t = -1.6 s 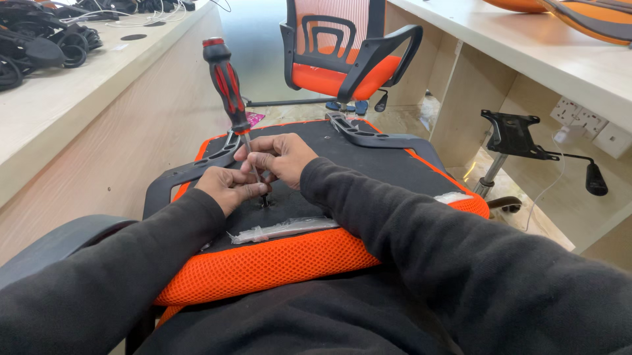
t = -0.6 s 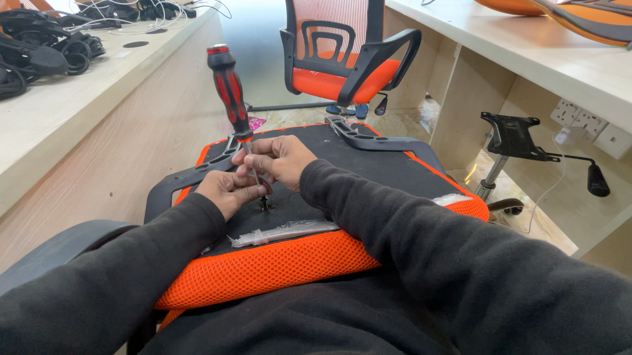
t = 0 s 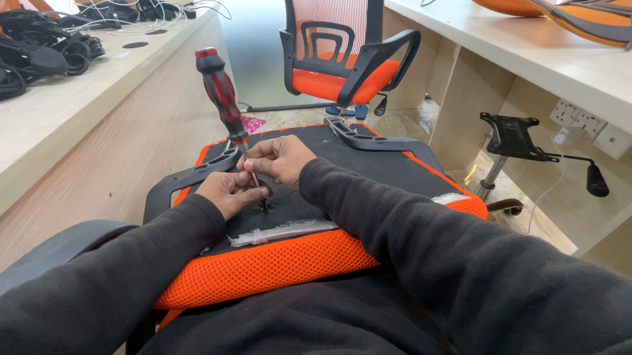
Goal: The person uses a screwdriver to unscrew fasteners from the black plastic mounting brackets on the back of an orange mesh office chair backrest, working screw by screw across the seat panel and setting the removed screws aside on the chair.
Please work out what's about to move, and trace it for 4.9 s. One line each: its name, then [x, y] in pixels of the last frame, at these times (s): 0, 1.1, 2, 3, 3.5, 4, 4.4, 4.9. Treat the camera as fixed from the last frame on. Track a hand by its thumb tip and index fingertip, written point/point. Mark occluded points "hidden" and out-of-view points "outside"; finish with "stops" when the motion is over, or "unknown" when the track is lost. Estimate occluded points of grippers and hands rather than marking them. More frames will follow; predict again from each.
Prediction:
red and black screwdriver: [232, 120] [237, 122] [213, 133] stops
left hand: [264, 192]/[268, 190] [268, 196]/[264, 196] [251, 203]/[251, 200] [243, 206]/[241, 205] [241, 204]/[243, 203] [244, 208]/[241, 212] [244, 207]/[243, 210] [247, 207]/[245, 208]
right hand: [248, 164]/[244, 163] [250, 161]/[248, 161] [225, 173]/[235, 171] [217, 178]/[229, 178] [220, 172]/[225, 178] [218, 176]/[224, 178] [219, 173]/[219, 178] [217, 175]/[233, 175]

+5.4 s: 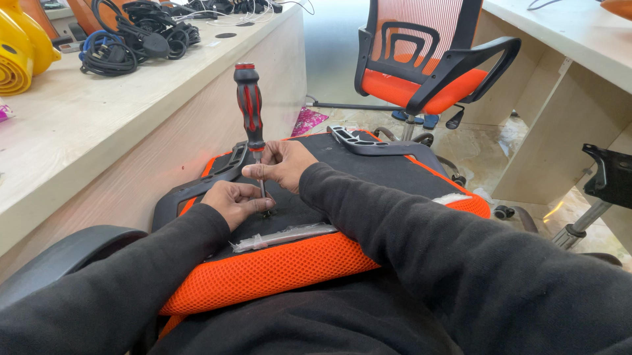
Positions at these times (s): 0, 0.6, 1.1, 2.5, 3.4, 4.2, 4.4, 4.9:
red and black screwdriver: [254, 129] [259, 132] [256, 126] [283, 154] [292, 137] [281, 131] [278, 133] [273, 132]
left hand: [269, 205]/[269, 203] [273, 205]/[269, 208] [272, 205]/[272, 204] [166, 249]/[164, 237] [260, 208]/[253, 208] [297, 208]/[290, 206] [293, 209]/[292, 208] [297, 202]/[295, 207]
right hand: [247, 170]/[267, 171] [255, 167]/[258, 173] [258, 166]/[255, 177] [310, 185]/[304, 194] [286, 170]/[282, 180] [288, 178]/[286, 181] [287, 180]/[288, 182] [289, 179]/[286, 178]

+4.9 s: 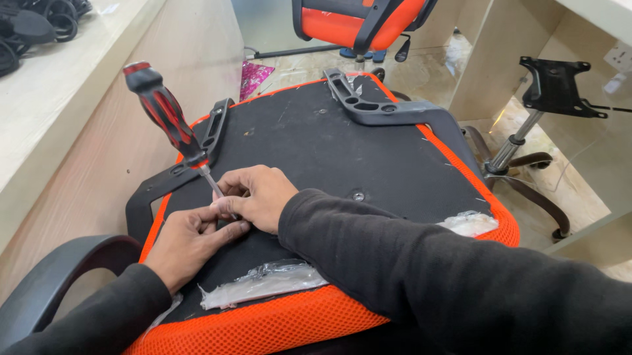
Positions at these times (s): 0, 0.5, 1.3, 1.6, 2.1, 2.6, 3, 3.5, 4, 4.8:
red and black screwdriver: [188, 146] [194, 153] [204, 143] [195, 147] [198, 138] [184, 144] [188, 147] [198, 138] [202, 141] [186, 144]
left hand: [242, 227]/[243, 230] [243, 224]/[246, 222] [233, 223]/[235, 220] [230, 223]/[238, 219] [233, 214]/[237, 219] [231, 208]/[234, 216] [229, 209]/[234, 214] [229, 205]/[234, 211] stops
right hand: [223, 204]/[220, 201] [220, 209]/[221, 206] [216, 196]/[214, 202] [211, 199]/[215, 200] [215, 182]/[208, 183] [208, 178]/[202, 184] [205, 185]/[203, 186] [206, 179]/[205, 181] [209, 180]/[210, 185] [200, 186]/[204, 189]

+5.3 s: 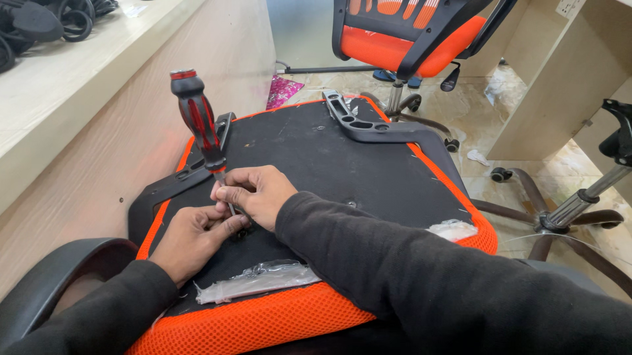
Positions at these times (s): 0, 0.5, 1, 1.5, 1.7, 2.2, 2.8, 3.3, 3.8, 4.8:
red and black screwdriver: [210, 150] [241, 147] [238, 148] [230, 145] [198, 153] [208, 154] [219, 156] [212, 152] [218, 147] [228, 148]
right hand: [220, 191]/[216, 196] [237, 189]/[234, 194] [235, 192]/[234, 196] [237, 185]/[228, 194] [222, 195]/[223, 195] [225, 188]/[218, 194] [227, 191]/[228, 192] [224, 190]/[226, 193] [222, 188]/[227, 193] [232, 185]/[231, 195]

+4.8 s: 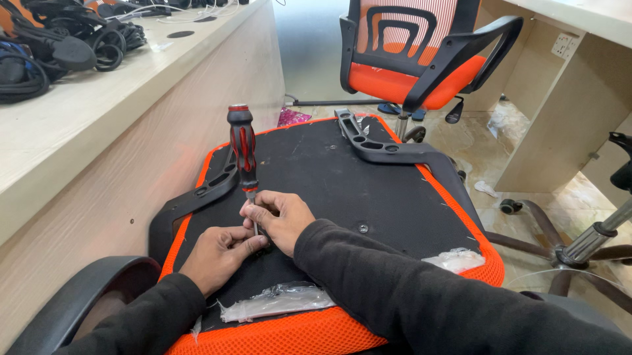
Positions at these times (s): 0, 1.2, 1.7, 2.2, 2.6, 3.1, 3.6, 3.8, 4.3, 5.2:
red and black screwdriver: [247, 173] [240, 175] [230, 182] [237, 177] [239, 175] [242, 175] [238, 177] [243, 176] stops

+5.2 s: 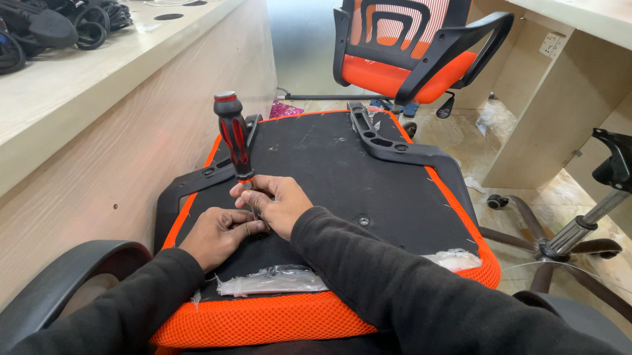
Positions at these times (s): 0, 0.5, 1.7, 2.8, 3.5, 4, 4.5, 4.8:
left hand: [261, 225]/[266, 228] [259, 225]/[265, 226] [261, 229]/[265, 229] [260, 227]/[265, 229] [259, 228]/[262, 231] [249, 220]/[257, 215] stops
right hand: [245, 194]/[236, 194] [244, 194]/[239, 195] [239, 175]/[252, 170] [234, 174]/[225, 168] [226, 186]/[241, 177] [233, 182]/[247, 176] [233, 180]/[241, 170] [229, 184]/[235, 175]

